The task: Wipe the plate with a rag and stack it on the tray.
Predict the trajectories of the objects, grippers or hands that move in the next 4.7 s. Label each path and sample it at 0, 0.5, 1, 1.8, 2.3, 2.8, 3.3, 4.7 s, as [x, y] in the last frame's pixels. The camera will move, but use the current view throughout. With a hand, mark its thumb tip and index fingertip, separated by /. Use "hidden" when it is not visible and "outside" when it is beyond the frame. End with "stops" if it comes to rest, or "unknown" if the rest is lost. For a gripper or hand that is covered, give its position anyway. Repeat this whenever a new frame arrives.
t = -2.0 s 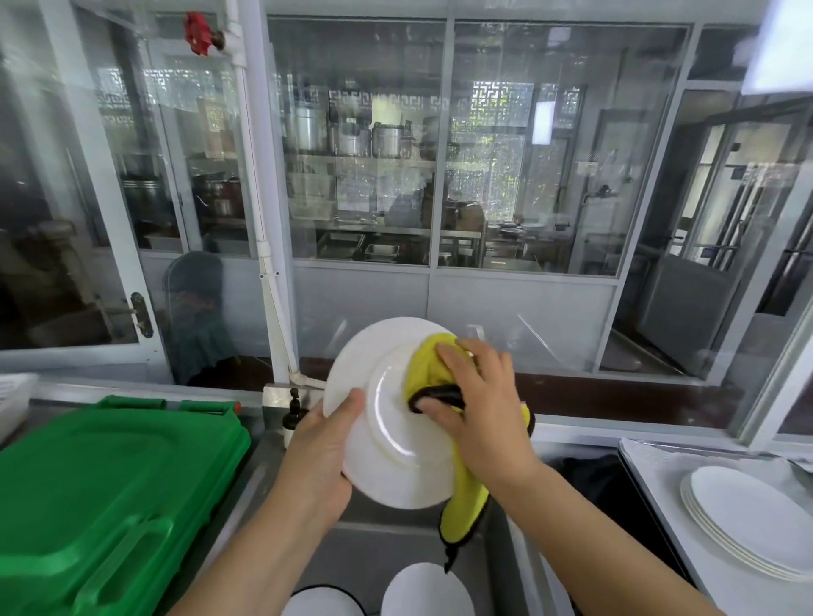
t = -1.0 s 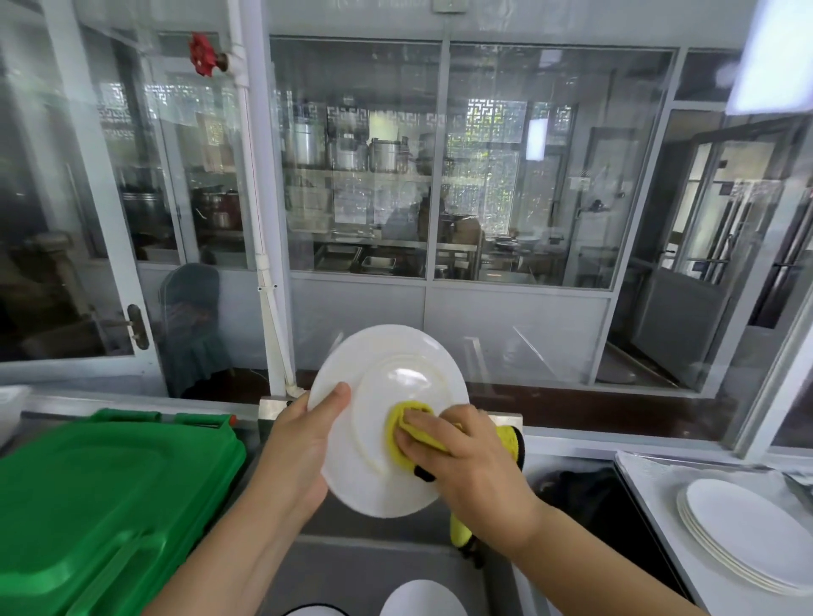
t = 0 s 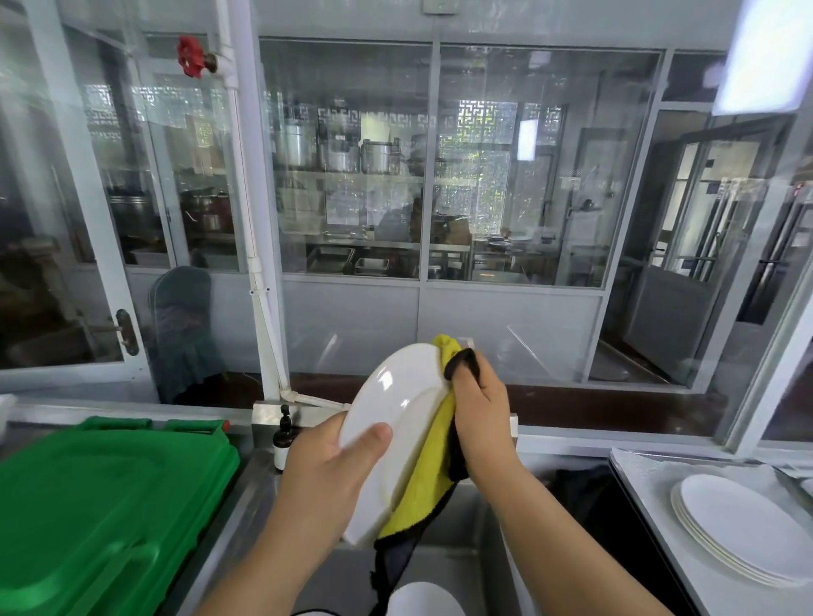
yellow rag with black trim: [434, 451] [438, 453] [451, 443] [459, 456] [468, 451] [466, 440] [420, 449] [519, 516]
small white plate: [396, 438] [390, 449] [410, 427] [409, 446] [408, 431] [385, 408] [383, 372] [409, 432]
left hand: [385, 428]/[390, 408] [402, 419]/[402, 399] [393, 407]/[391, 387] [408, 409]/[403, 407] [388, 396]/[388, 390] [341, 362]/[345, 359] [332, 365]/[337, 364] [373, 392]/[381, 397]
right hand: [451, 360]/[435, 357] [432, 367]/[418, 359] [480, 350]/[473, 372] [471, 363]/[452, 360] [479, 355]/[468, 365] [469, 362]/[458, 333] [395, 453]/[400, 395] [530, 511]/[494, 455]

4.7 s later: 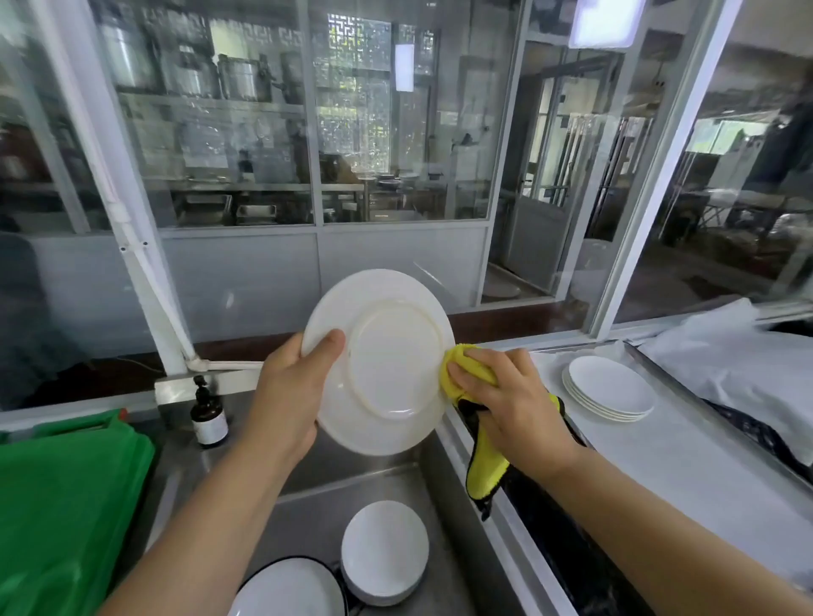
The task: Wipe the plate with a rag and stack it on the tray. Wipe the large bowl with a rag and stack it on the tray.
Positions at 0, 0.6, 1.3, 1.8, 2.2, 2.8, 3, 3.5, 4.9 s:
yellow rag with black trim: [485, 413] [737, 421] [757, 412] [730, 416] [709, 408] [636, 392] [616, 381] [638, 400] [348, 445]
small white plate: [379, 362] [585, 378] [607, 378] [602, 388] stops
left hand: [336, 330]/[348, 332] [607, 360]/[605, 364] [619, 408]/[636, 384] [626, 422]/[627, 400] [644, 421]/[630, 403] [611, 399]/[578, 370] [607, 399]/[573, 370] [609, 404]/[579, 372] [286, 431]/[284, 427]
right hand: [492, 407]/[458, 367] [746, 402]/[726, 372] [762, 403]/[743, 379] [735, 413]/[715, 388] [712, 399]/[692, 377] [604, 375]/[596, 362] [587, 374]/[572, 361] [624, 401]/[603, 397] [389, 397]/[405, 404]

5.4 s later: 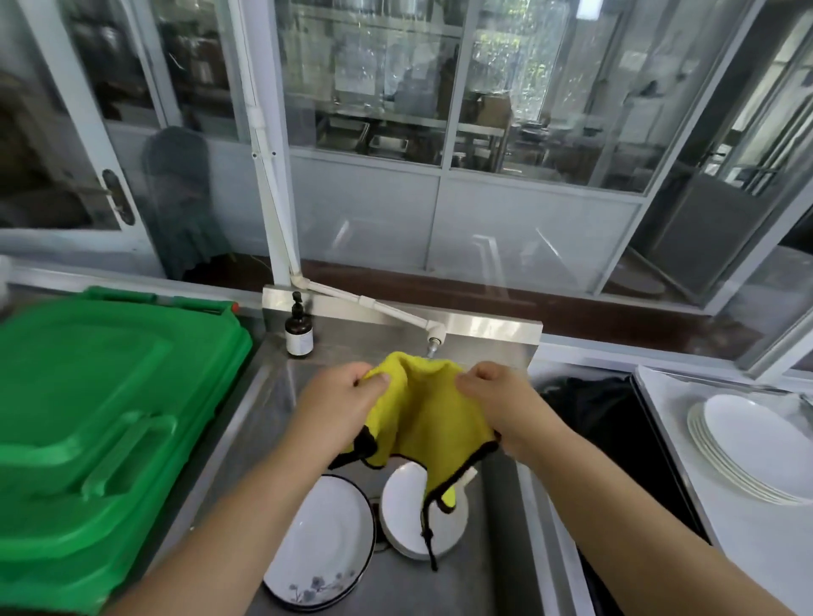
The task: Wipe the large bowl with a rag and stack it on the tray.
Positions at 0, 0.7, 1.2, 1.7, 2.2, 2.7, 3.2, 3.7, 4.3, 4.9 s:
yellow rag with black trim: [422, 417] [458, 423] [483, 476] [472, 488] [472, 481] [473, 491] [495, 475] [435, 397] [321, 325] [373, 289]
small white plate: [423, 508] [423, 508] [423, 508] [423, 508] [423, 508] [424, 500] [420, 476] [360, 397] [308, 313] [347, 308]
left hand: [389, 373]/[374, 398] [458, 407]/[463, 389] [394, 488]/[392, 489] [396, 503]/[381, 498] [395, 495]/[380, 492] [393, 484]/[388, 485] [400, 450]/[401, 457] [337, 373]/[332, 384] [216, 246]/[249, 274] [263, 219]/[297, 264]
right hand: [453, 378]/[463, 393] [445, 454]/[458, 374] [479, 476]/[481, 445] [471, 493]/[470, 460] [466, 487]/[469, 456] [468, 496]/[469, 465] [502, 483]/[490, 445] [440, 388]/[437, 342] [245, 359]/[236, 303] [302, 314]/[285, 252]

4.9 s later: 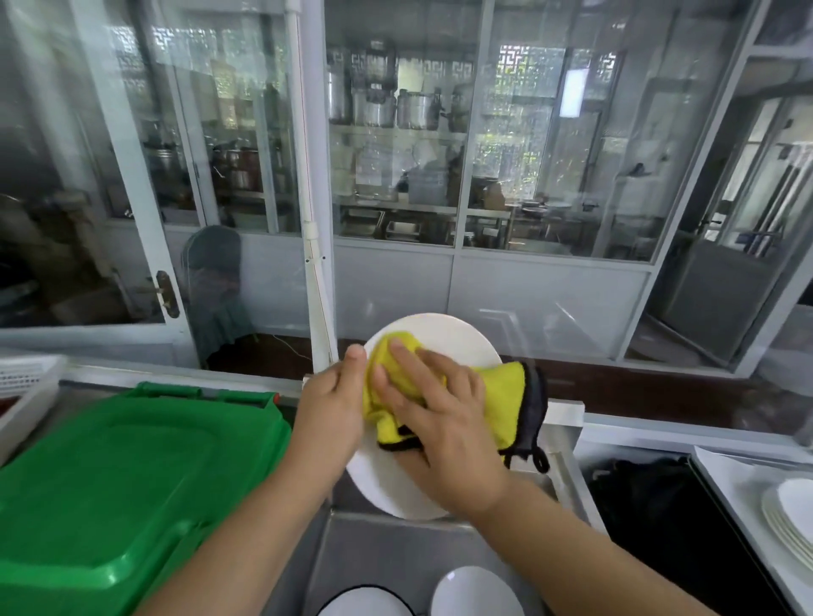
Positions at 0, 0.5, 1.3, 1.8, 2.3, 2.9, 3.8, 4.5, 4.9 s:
yellow rag with black trim: [455, 400] [519, 392] [532, 415] [572, 401] [526, 460] [550, 479] [596, 442] [577, 501] [569, 420]
small white plate: [423, 415] [505, 441] [491, 468] [496, 406] [504, 372] [516, 373] [515, 409] [500, 415] [520, 416]
left hand: [354, 341]/[378, 376] [422, 359]/[454, 378] [448, 364]/[439, 409] [412, 333]/[443, 360] [404, 317]/[429, 339] [401, 324]/[427, 336] [401, 349]/[438, 365] [435, 373]/[451, 382] [451, 373]/[477, 379]
right hand: [388, 427]/[373, 370] [443, 406]/[432, 338] [504, 390]/[505, 330] [514, 389]/[541, 321] [446, 472]/[432, 403] [466, 493]/[459, 431] [560, 397]/[582, 367] [527, 489]/[516, 459] [499, 402]/[546, 339]

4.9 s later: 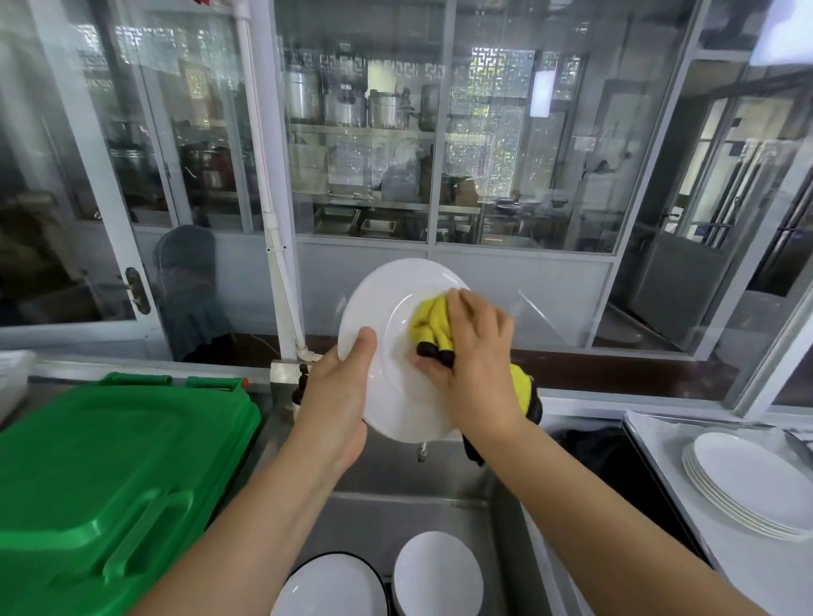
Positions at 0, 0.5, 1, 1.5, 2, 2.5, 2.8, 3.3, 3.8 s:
yellow rag with black trim: [467, 362] [467, 393] [448, 400] [462, 360] [475, 390] [479, 385] [474, 370] [500, 392] [483, 373]
small white plate: [412, 351] [390, 352] [396, 361] [411, 411] [427, 352] [412, 420] [415, 402] [424, 389] [418, 401]
left hand: [367, 325]/[387, 328] [336, 314]/[347, 320] [345, 319]/[356, 327] [412, 347]/[420, 364] [408, 354]/[420, 347] [421, 375]/[424, 368] [421, 361]/[429, 357] [412, 367]/[414, 339] [421, 363]/[417, 350]
right hand: [409, 349]/[451, 297] [439, 405]/[435, 352] [396, 425]/[384, 375] [393, 331]/[389, 295] [504, 314]/[480, 322] [441, 340]/[436, 310] [452, 311]/[443, 297] [493, 311]/[490, 326] [438, 315]/[437, 274]

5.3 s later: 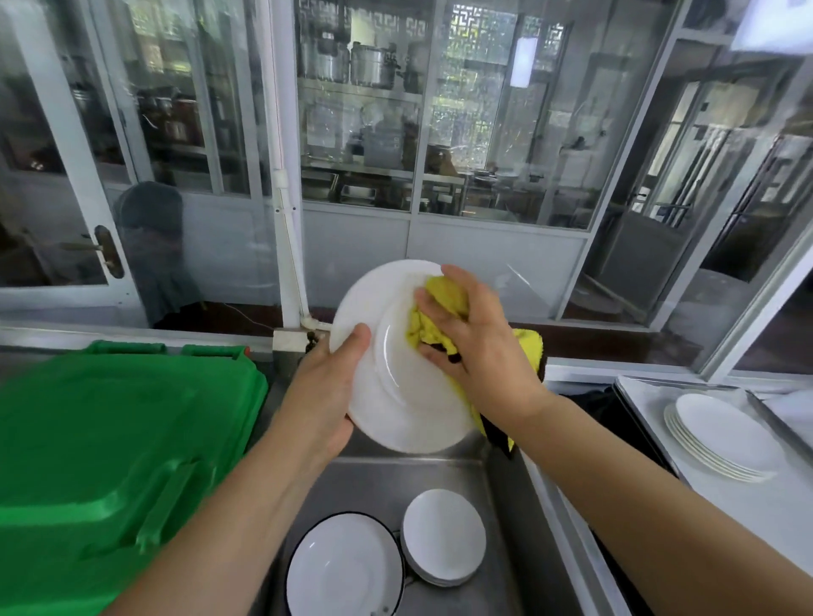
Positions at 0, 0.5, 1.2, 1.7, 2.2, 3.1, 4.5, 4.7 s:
yellow rag with black trim: [470, 349] [521, 444] outside outside outside outside [497, 502] [498, 503]
small white plate: [406, 356] [457, 379] [751, 425] [771, 419] [740, 426] [740, 429] hidden hidden
left hand: [363, 323]/[369, 322] [412, 339]/[416, 339] [737, 398]/[734, 392] [786, 448]/[795, 434] [726, 473]/[754, 453] [779, 470]/[759, 441] [414, 511]/[400, 514] [413, 511]/[399, 514]
right hand: [423, 344]/[424, 291] [493, 435]/[488, 391] outside outside outside outside [487, 513]/[491, 475] [488, 514]/[492, 476]

